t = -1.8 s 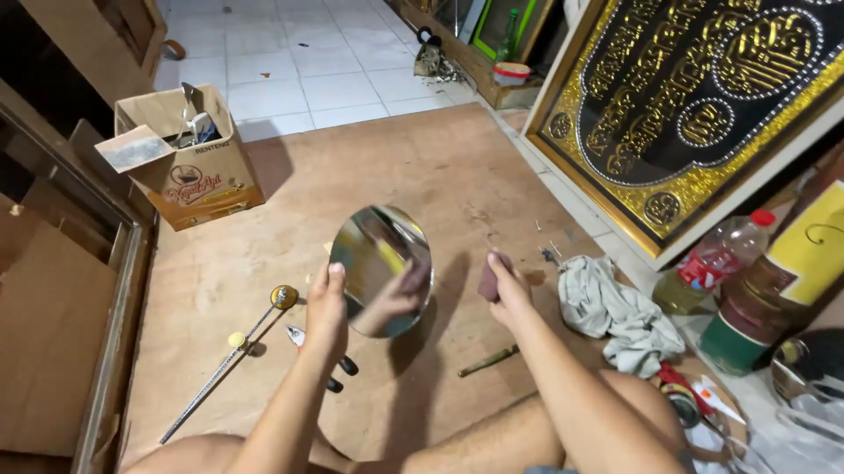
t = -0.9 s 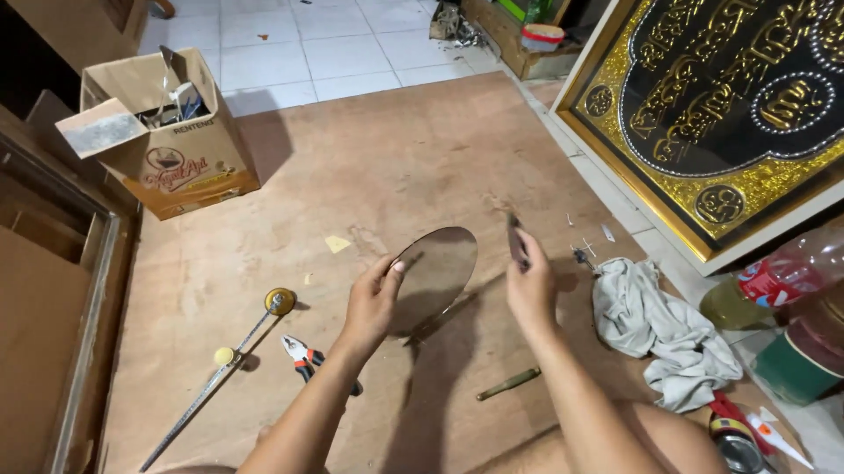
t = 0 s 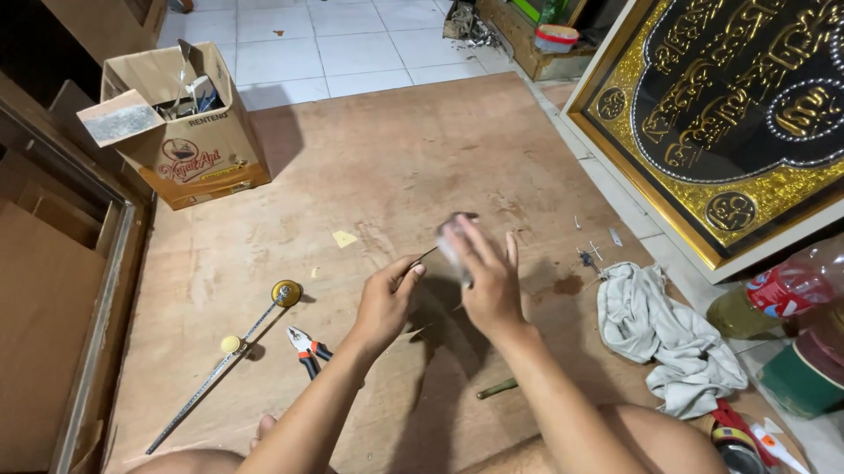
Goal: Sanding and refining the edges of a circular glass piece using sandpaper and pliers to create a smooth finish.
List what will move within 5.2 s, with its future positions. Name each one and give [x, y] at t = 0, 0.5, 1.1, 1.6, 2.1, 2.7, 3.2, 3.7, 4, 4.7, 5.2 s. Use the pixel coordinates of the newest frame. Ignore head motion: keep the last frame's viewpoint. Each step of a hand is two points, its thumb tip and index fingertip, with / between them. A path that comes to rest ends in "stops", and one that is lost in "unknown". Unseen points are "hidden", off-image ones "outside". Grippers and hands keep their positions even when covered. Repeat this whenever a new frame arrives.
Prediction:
round mirror glass: [430, 283] [429, 311] [435, 308] [432, 310] [431, 313] [432, 314] [436, 308] [434, 307] [431, 308] [435, 311] [433, 318]
maroon sandpaper piece: [455, 244] [439, 252] [470, 246] [464, 245] [438, 251] [437, 255] [462, 246] [461, 249] [467, 251] [452, 250] [439, 256]
left hand: [419, 274]/[428, 264] [424, 284]/[430, 266] [424, 287]/[431, 268] [428, 287]/[433, 272] [421, 285]/[425, 268] [425, 287]/[428, 272] [431, 286]/[436, 267] stops
right hand: [467, 266]/[444, 226] [452, 280]/[418, 245] [473, 273]/[463, 226] [468, 277]/[450, 231] [456, 280]/[422, 247] [454, 284]/[414, 255] [474, 270]/[449, 238] [474, 274]/[450, 238] [481, 282]/[458, 235] [469, 276]/[442, 239] [457, 280]/[419, 247]

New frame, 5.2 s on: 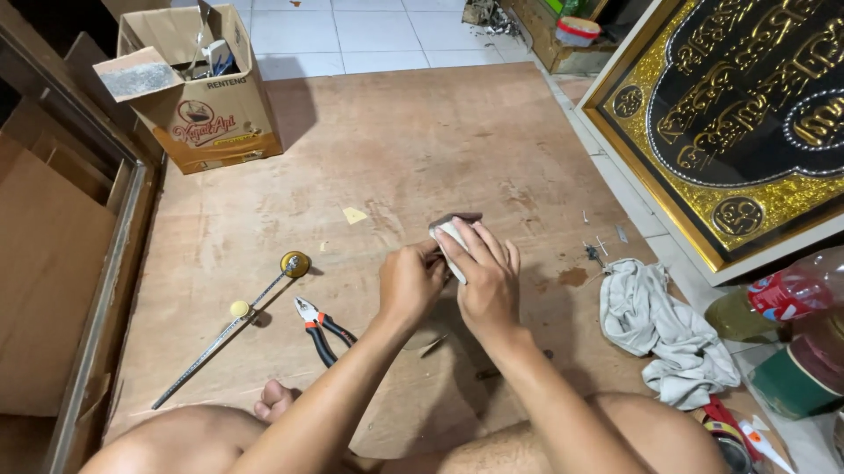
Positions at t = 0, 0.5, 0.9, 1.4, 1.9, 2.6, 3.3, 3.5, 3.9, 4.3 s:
round mirror glass: [442, 303] [445, 295] [438, 306] [437, 298] [438, 296] [436, 305] [451, 283] [448, 288] [435, 296] [432, 302]
maroon sandpaper piece: [452, 241] [466, 232] [444, 244] [469, 235] [463, 230] [442, 237] [496, 221] [483, 224] [460, 229] [437, 237]
left hand: [442, 266]/[447, 249] [443, 265]/[447, 251] [440, 267]/[441, 251] [434, 265]/[438, 246] [438, 262]/[441, 246] [435, 263]/[437, 250] [417, 246]/[417, 235] [423, 249]/[423, 236] [437, 258]/[437, 245] [431, 261]/[436, 248]
right hand: [468, 267]/[433, 231] [479, 255]/[456, 219] [462, 267]/[430, 235] [481, 272]/[461, 226] [473, 271]/[457, 219] [458, 265]/[424, 230] [507, 250]/[487, 211] [499, 257]/[473, 217] [476, 268]/[450, 222] [463, 269]/[423, 234]

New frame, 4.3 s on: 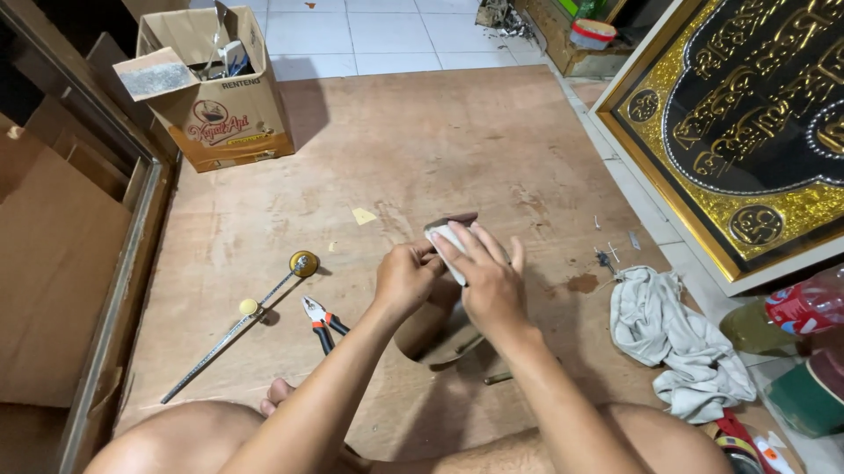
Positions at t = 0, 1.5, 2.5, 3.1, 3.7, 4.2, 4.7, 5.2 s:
round mirror glass: [442, 305] [455, 294] [459, 291] [459, 269] [442, 276] stops
maroon sandpaper piece: [448, 241] [475, 235] [551, 256] stops
light grey cloth: [675, 340] [675, 340] [675, 340] [675, 340] [675, 340] [678, 328] [588, 331] [579, 328]
left hand: [442, 265]/[447, 252] [455, 264]/[458, 261] [440, 245]/[428, 209] [447, 293]/[453, 314] [416, 298]/[414, 298] [420, 290]/[416, 296] [420, 292]/[416, 302] [423, 296]/[418, 308]
right hand: [474, 273]/[434, 238] [485, 271]/[467, 225] [503, 262]/[496, 255] [471, 292]/[482, 287] [507, 299]/[497, 316] [627, 326]/[636, 327] [510, 290]/[506, 293] [474, 302]/[481, 304]

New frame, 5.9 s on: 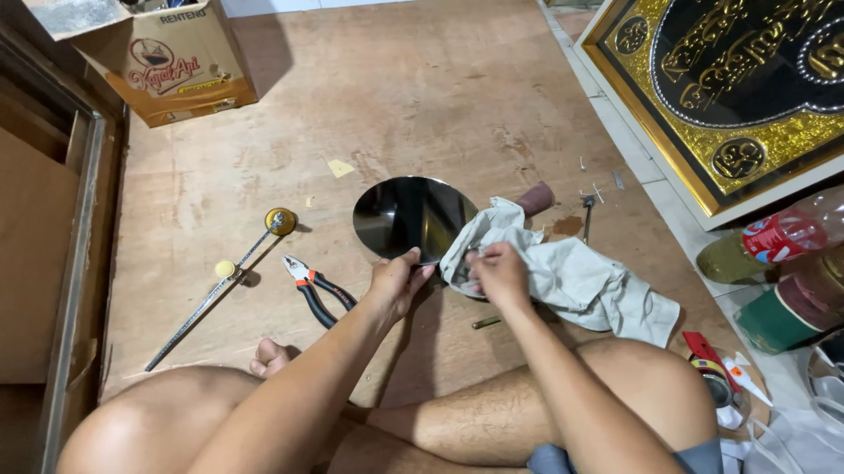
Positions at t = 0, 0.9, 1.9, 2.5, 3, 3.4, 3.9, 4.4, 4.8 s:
round mirror glass: [414, 221] [414, 210] [408, 205] [405, 204] [404, 198] [407, 197] stops
orange and black pliers: [313, 286] [333, 297] [501, 259] [488, 263] [491, 265] [485, 263] [482, 259] stops
left hand: [415, 247]/[409, 257] [403, 233]/[407, 239] [400, 234]/[403, 237] [399, 232]/[402, 235] [400, 229]/[403, 234] [402, 226]/[405, 233] stops
right hand: [469, 258]/[483, 251] [366, 314]/[378, 313] [498, 260]/[506, 285] [492, 272]/[496, 291] [495, 271]/[494, 290] [487, 271]/[490, 289] stops

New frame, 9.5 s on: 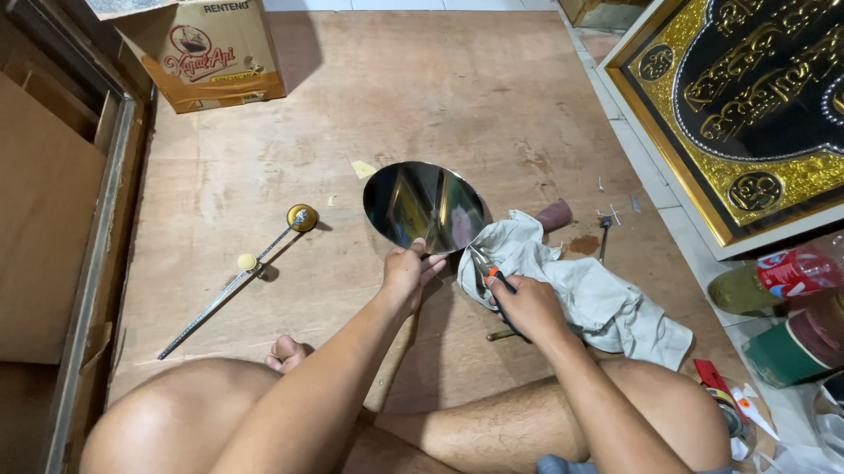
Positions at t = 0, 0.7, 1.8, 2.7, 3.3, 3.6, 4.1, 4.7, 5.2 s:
right hand: [494, 284]/[494, 302] [494, 284]/[496, 303] [495, 284]/[499, 302] [494, 301]/[505, 311] [497, 299]/[499, 304] [498, 299]/[502, 308] [497, 297]/[502, 302] [500, 306]/[506, 307] [494, 287]/[494, 302]

